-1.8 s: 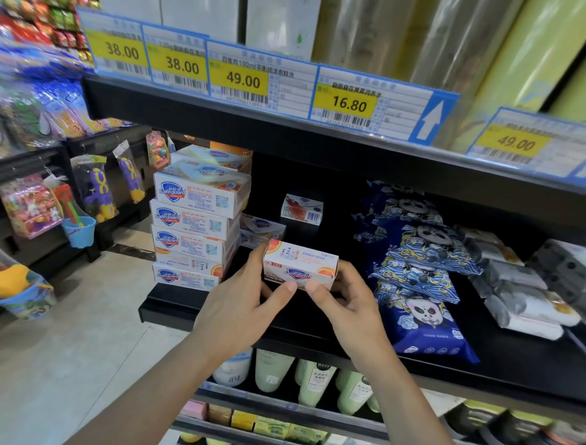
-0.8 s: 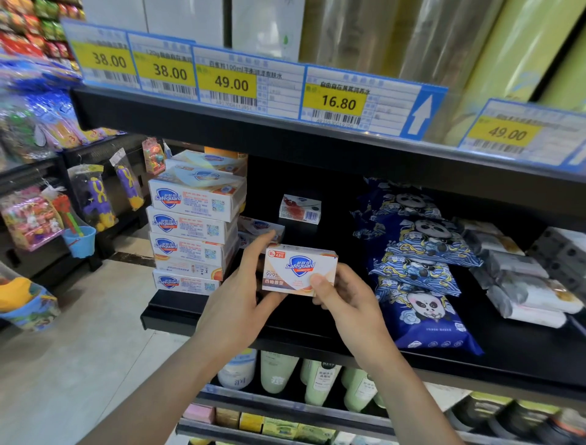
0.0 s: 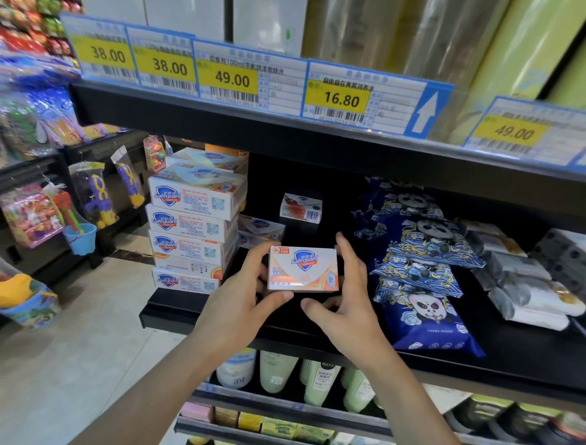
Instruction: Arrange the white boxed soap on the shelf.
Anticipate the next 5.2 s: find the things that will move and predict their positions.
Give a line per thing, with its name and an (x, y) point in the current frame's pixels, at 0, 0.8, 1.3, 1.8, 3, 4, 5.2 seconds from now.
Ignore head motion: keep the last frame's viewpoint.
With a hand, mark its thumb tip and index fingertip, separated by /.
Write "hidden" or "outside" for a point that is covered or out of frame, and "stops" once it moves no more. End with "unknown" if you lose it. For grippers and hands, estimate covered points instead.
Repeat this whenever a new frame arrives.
white soap box with orange trim: (303, 269) (271, 210) (263, 219) stops
white soap box with red pomegranate picture: (300, 208) (300, 208) (297, 203) (298, 209) (297, 280) (302, 273) (303, 274)
left hand: (289, 292)/(279, 242) (277, 294)/(283, 288) (277, 295)/(284, 286) (276, 294)/(283, 286) (277, 292)/(269, 245) (286, 297)/(277, 248) (292, 289)/(285, 247)
right hand: (305, 304)/(337, 234) (272, 216)/(290, 205) (303, 220)/(320, 196) (305, 227)/(322, 204) (309, 305)/(320, 258) (317, 297)/(327, 245) (315, 298)/(322, 251)

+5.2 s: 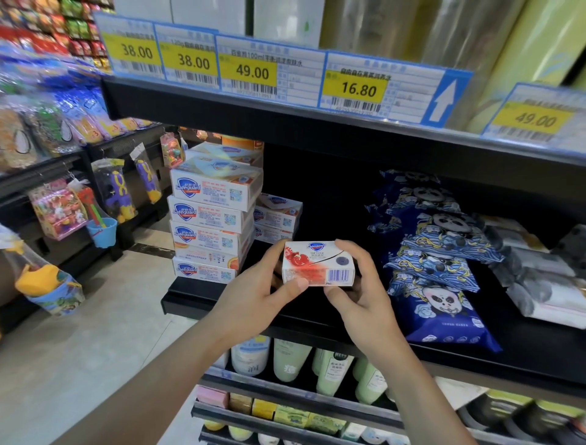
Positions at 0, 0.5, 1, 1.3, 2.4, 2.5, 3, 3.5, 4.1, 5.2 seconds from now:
left hand: (306, 280)/(300, 239) (307, 269)/(298, 246) (299, 263)/(298, 248) (295, 259)/(299, 247) (300, 300)/(294, 228) (298, 297)/(293, 228) (299, 294)/(296, 244) (299, 289)/(293, 242) (301, 278)/(292, 246) (294, 282)/(295, 239)
right hand: (329, 289)/(336, 243) (332, 286)/(337, 244) (326, 283)/(334, 251) (325, 279)/(331, 257) (334, 271)/(330, 261) (334, 270)/(330, 262) (336, 268)/(334, 254) (327, 299)/(342, 236) (326, 291)/(334, 253) (322, 284)/(330, 254)

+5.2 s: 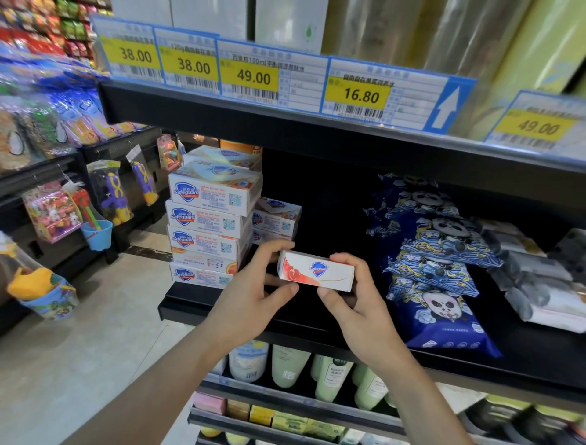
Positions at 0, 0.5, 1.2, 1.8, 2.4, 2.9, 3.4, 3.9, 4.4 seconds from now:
white soap box with red pomegranate picture: (316, 271) (316, 266) (318, 266) (318, 270) (312, 264) (318, 205) (308, 205) (309, 203) hidden
left hand: (294, 287)/(295, 243) (292, 281)/(293, 250) (296, 273)/(297, 260) (291, 266)/(298, 261) (280, 248)/(290, 274) (299, 285)/(307, 277) (295, 285)/(301, 286) (297, 292)/(302, 288) (297, 278)/(306, 266)
right hand: (322, 290)/(330, 258) (324, 283)/(330, 254) (324, 297)/(353, 236) (321, 296)/(350, 237) (315, 286)/(324, 239) (322, 211)/(337, 198) (322, 208)/(318, 201) (324, 214)/(318, 196) (274, 228)/(282, 209)

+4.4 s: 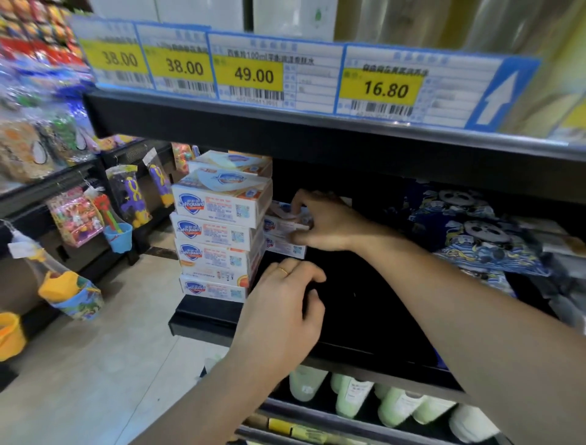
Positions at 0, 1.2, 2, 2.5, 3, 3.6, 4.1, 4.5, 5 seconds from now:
white soap box with orange trim: (286, 221) (327, 196) (324, 188) (314, 213) (314, 213) (314, 213) hidden hidden hidden
white Safeguard soap box: (285, 247) (321, 225) (328, 206) (329, 243) stops
white Safeguard soap box: (222, 197) (222, 197) (222, 197) (222, 197) (231, 199) (237, 207) (346, 267) (331, 241) (334, 232)
white Safeguard soap box: (231, 163) (231, 163) (231, 163) (231, 163) (233, 165) (265, 173) (325, 202) (325, 208) (326, 208)
left hand: (313, 291)/(322, 277) (341, 248)/(335, 236) (339, 228)/(340, 212) (315, 276)/(322, 235) (269, 218)/(210, 169) (272, 219)/(235, 183) (373, 289)/(342, 241) (351, 261)/(323, 231) (323, 253)/(331, 222)
right hand: (287, 235)/(295, 214) (338, 198)/(333, 196) (346, 190)/(337, 192) (279, 161)/(287, 164) (232, 176)/(240, 183) (276, 164)/(278, 175) (334, 195)/(337, 182) (341, 200)/(339, 200) (344, 213)/(336, 201)

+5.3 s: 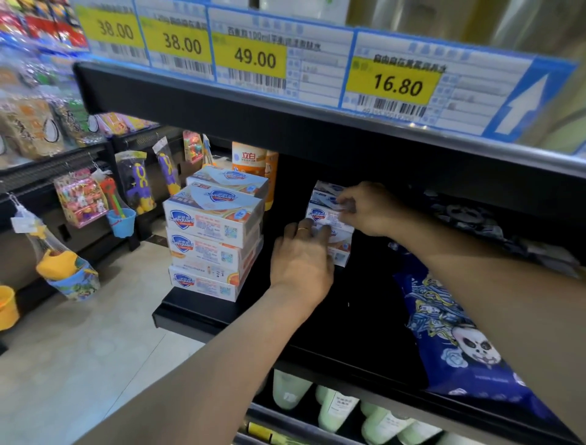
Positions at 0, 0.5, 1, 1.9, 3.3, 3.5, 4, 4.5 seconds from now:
white Safeguard soap box: (333, 239) (308, 237) (308, 237) (308, 237) hidden hidden hidden hidden
white Safeguard soap box: (213, 215) (213, 215) (215, 216) (263, 237) (333, 215) (332, 219) (330, 221) hidden
white Safeguard soap box: (228, 181) (228, 181) (218, 176) (288, 191) (337, 189) (337, 191) (322, 196) (322, 196)
white Safeguard soap box: (206, 250) (206, 250) (206, 250) (206, 250) (206, 250) (206, 250) (206, 250) (234, 237)
left hand: (329, 254)/(329, 220) (279, 226)/(251, 197) (256, 222)/(210, 184) (306, 253)/(261, 197) (362, 237)/(318, 206) (366, 239)/(319, 204) (322, 223)/(310, 176) (267, 252)/(222, 206)
right hand: (340, 214)/(338, 199) (256, 183)/(258, 174) (242, 188)/(245, 174) (316, 198)/(306, 197) (348, 181)/(346, 183) (349, 183)/(347, 184) (316, 175)/(313, 178) (244, 209)/(251, 201)

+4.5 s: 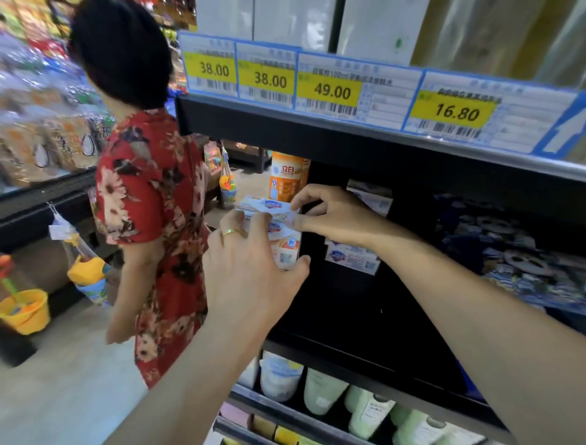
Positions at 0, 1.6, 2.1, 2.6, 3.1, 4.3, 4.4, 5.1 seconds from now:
white Safeguard soap box: (277, 244) (364, 232) (373, 230) (375, 230) hidden (361, 230) (361, 230) (367, 234)
white Safeguard soap box: (269, 209) (368, 201) (369, 199) (369, 196) hidden (368, 212) stops
white soap box with orange trim: (244, 265) (244, 265) (244, 265) (244, 265) (274, 258) (354, 299) (353, 299) (347, 298)
white Safeguard soap box: hidden (276, 225) (276, 225) (276, 225) (276, 225) (363, 253) (361, 255) (356, 262)
left hand: (308, 258)/(265, 215) (390, 234)/(360, 206) (404, 237)/(370, 207) (407, 240)/(371, 197) (308, 262)/(267, 216) (379, 324)/(359, 269) (382, 323)/(358, 270) (376, 323)/(341, 255)
right hand: (285, 218)/(291, 211) (386, 211)/(386, 212) unknown

